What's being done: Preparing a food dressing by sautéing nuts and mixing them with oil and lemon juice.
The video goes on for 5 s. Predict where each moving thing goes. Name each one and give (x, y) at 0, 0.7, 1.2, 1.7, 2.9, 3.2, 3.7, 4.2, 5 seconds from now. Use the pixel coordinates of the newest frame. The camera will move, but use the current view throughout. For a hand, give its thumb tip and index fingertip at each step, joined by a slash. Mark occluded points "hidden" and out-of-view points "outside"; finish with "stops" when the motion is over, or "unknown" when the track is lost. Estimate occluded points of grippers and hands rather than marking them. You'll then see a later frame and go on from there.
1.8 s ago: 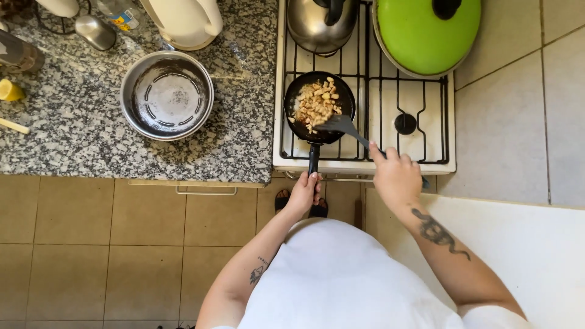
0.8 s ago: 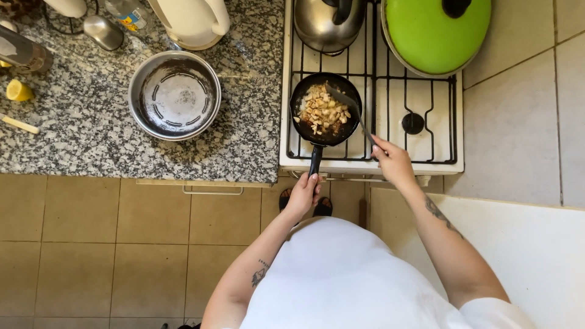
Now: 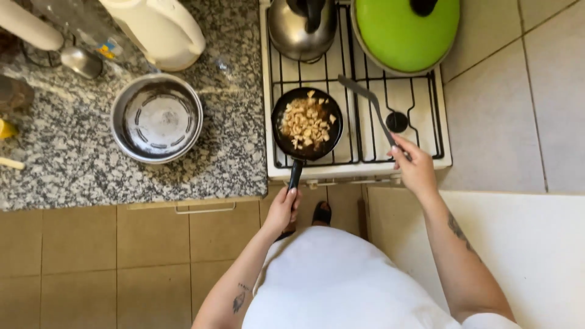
black frying pan: (307, 124) (309, 111) (309, 111) (309, 111) (304, 112) (305, 115) (305, 113) (305, 116) (311, 129)
gray slotted spatula: (381, 119) (272, 155) (214, 194) (226, 187) (335, 119) (334, 126) (342, 144) (343, 145) (369, 136)
left hand: (295, 185)/(299, 192) (290, 171)/(299, 171) (232, 206)/(247, 204) (245, 204)/(260, 205) (302, 178)/(307, 182) (299, 178)/(304, 182) (299, 177)/(304, 182) (297, 178)/(302, 183) (294, 188)/(298, 194)
right hand: (394, 147)/(392, 133) (335, 170)/(331, 164) (353, 137)/(355, 131) (340, 99)/(344, 89) (348, 144)/(343, 129) (347, 149)/(341, 133) (364, 173)/(357, 156) (362, 169)/(355, 154) (386, 165)/(386, 147)

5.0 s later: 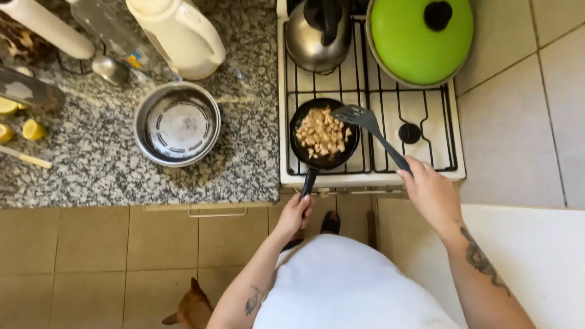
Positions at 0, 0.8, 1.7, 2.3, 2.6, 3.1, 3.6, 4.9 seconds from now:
black frying pan: (324, 134) (323, 129) (321, 123) stops
gray slotted spatula: (384, 143) (353, 116) (359, 139) (378, 153) (350, 151) (357, 145) (383, 131) (395, 124)
left hand: (307, 192)/(311, 199) (302, 188)/(308, 194) (318, 186)/(324, 191) (323, 184)/(328, 188) (333, 183)/(337, 186) (325, 185)/(330, 188) (315, 182)/(319, 188) (320, 205)/(324, 206)
right hand: (400, 171)/(400, 154) (375, 131)/(360, 123) (376, 161)/(366, 146) (405, 182)/(391, 167) (371, 180)/(359, 161) (377, 168)/(364, 151) (405, 169)/(393, 150) (430, 132)/(424, 139)

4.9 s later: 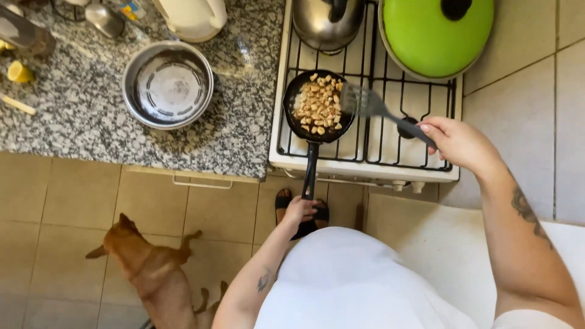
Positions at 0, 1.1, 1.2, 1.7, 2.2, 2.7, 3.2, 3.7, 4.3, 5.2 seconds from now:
black frying pan: (319, 106) (319, 106) (319, 106) (319, 106) (322, 108) (284, 128) (136, 171) outside outside outside
gray slotted spatula: (391, 117) (414, 120) (411, 114) (384, 102) (384, 102) (384, 102) (384, 102) hidden hidden hidden
left hand: (306, 192)/(310, 194) (301, 188)/(303, 185) (303, 195)/(301, 192) (312, 201)/(311, 196) (281, 237)/(282, 230) (200, 325)/(204, 326) (142, 308)/(156, 299) outside/(9, 209) outside outside
right hand: (425, 128)/(418, 135) (429, 149)/(433, 141) (424, 140)/(428, 132) (390, 145)/(402, 142) (336, 165)/(327, 176) (290, 196)/(285, 210) (150, 245)/(153, 251) outside outside outside

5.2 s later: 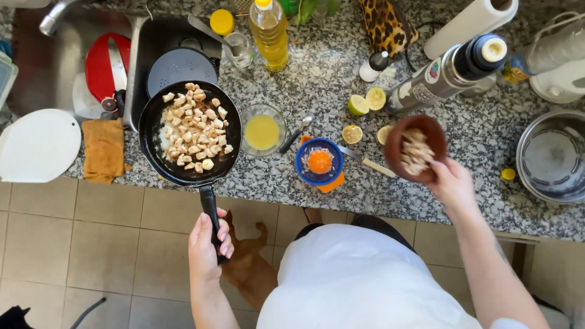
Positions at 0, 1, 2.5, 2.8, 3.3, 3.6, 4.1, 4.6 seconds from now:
black frying pan: (190, 133) (186, 167) (442, 200) (432, 198) (447, 187) (473, 183) (482, 189) (475, 193)
small brown bowl: (415, 149) (468, 148) stops
small black-handled spoon: (295, 134) (293, 138) (547, 175) (493, 153) (525, 151) (503, 198) (499, 172) (494, 180)
left hand: (205, 215)/(224, 217) (206, 245)/(225, 245) (456, 290)/(463, 293) (455, 289)/(460, 293) (463, 271)/(469, 274) (492, 266)/(496, 268) (504, 268)/(506, 271) (499, 270)/(502, 272)
right hand: (431, 162)/(423, 162) (303, 124)/(302, 123) outside (529, 164)/(527, 165) (577, 165)/(576, 160) (561, 211)/(558, 202) (557, 185)/(553, 179) (549, 195)/(549, 190)

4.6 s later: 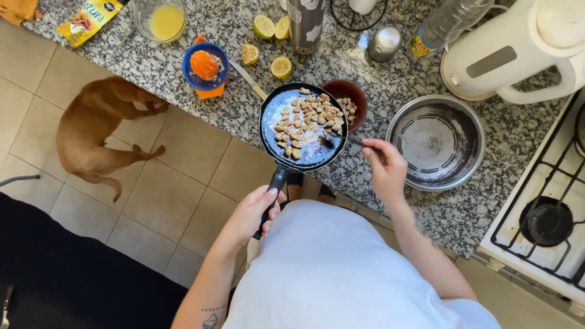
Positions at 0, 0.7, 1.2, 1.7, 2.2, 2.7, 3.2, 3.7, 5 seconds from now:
small black-handled spoon: (352, 141) (356, 124) (344, 110) (323, 124) (321, 116) (321, 136) (338, 123) (342, 123) (331, 111)
right hand: (364, 149)/(364, 143) (370, 130)/(368, 126) (353, 110)/(352, 106) (333, 128)/(332, 124) (330, 122)/(327, 116) (333, 145)/(330, 137) (357, 133)/(351, 126) (358, 137)/(352, 129) (341, 116)/(336, 110)

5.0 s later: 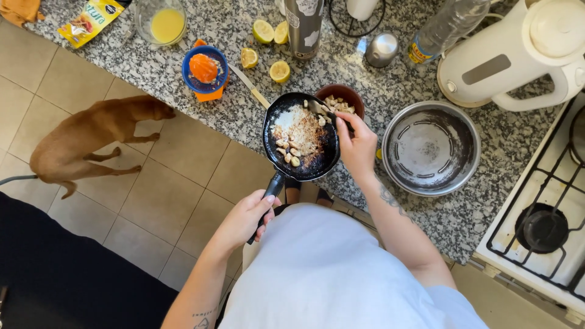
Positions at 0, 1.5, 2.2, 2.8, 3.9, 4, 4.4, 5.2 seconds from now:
black frying pan: (303, 136) (299, 136) (311, 136) (308, 139) (302, 136) (299, 135) (287, 136) (267, 137)
small black-handled spoon: (331, 115) (348, 126) (315, 154) (340, 123) (350, 124) (348, 127) (363, 118) hidden
left hand: (269, 197)/(276, 206) (265, 197)/(272, 206) (275, 196)/(280, 205) (273, 197)/(279, 206) (265, 194)/(272, 203) (263, 194)/(271, 203) (252, 197)/(260, 205) (241, 198)/(251, 204)
right hand: (340, 120)/(336, 115) (361, 137)/(356, 130) (329, 155)/(325, 150) (349, 131)/(345, 123) (362, 135)/(359, 128) (364, 137)/(359, 130) (372, 129)/(368, 123) (364, 113)/(357, 104)

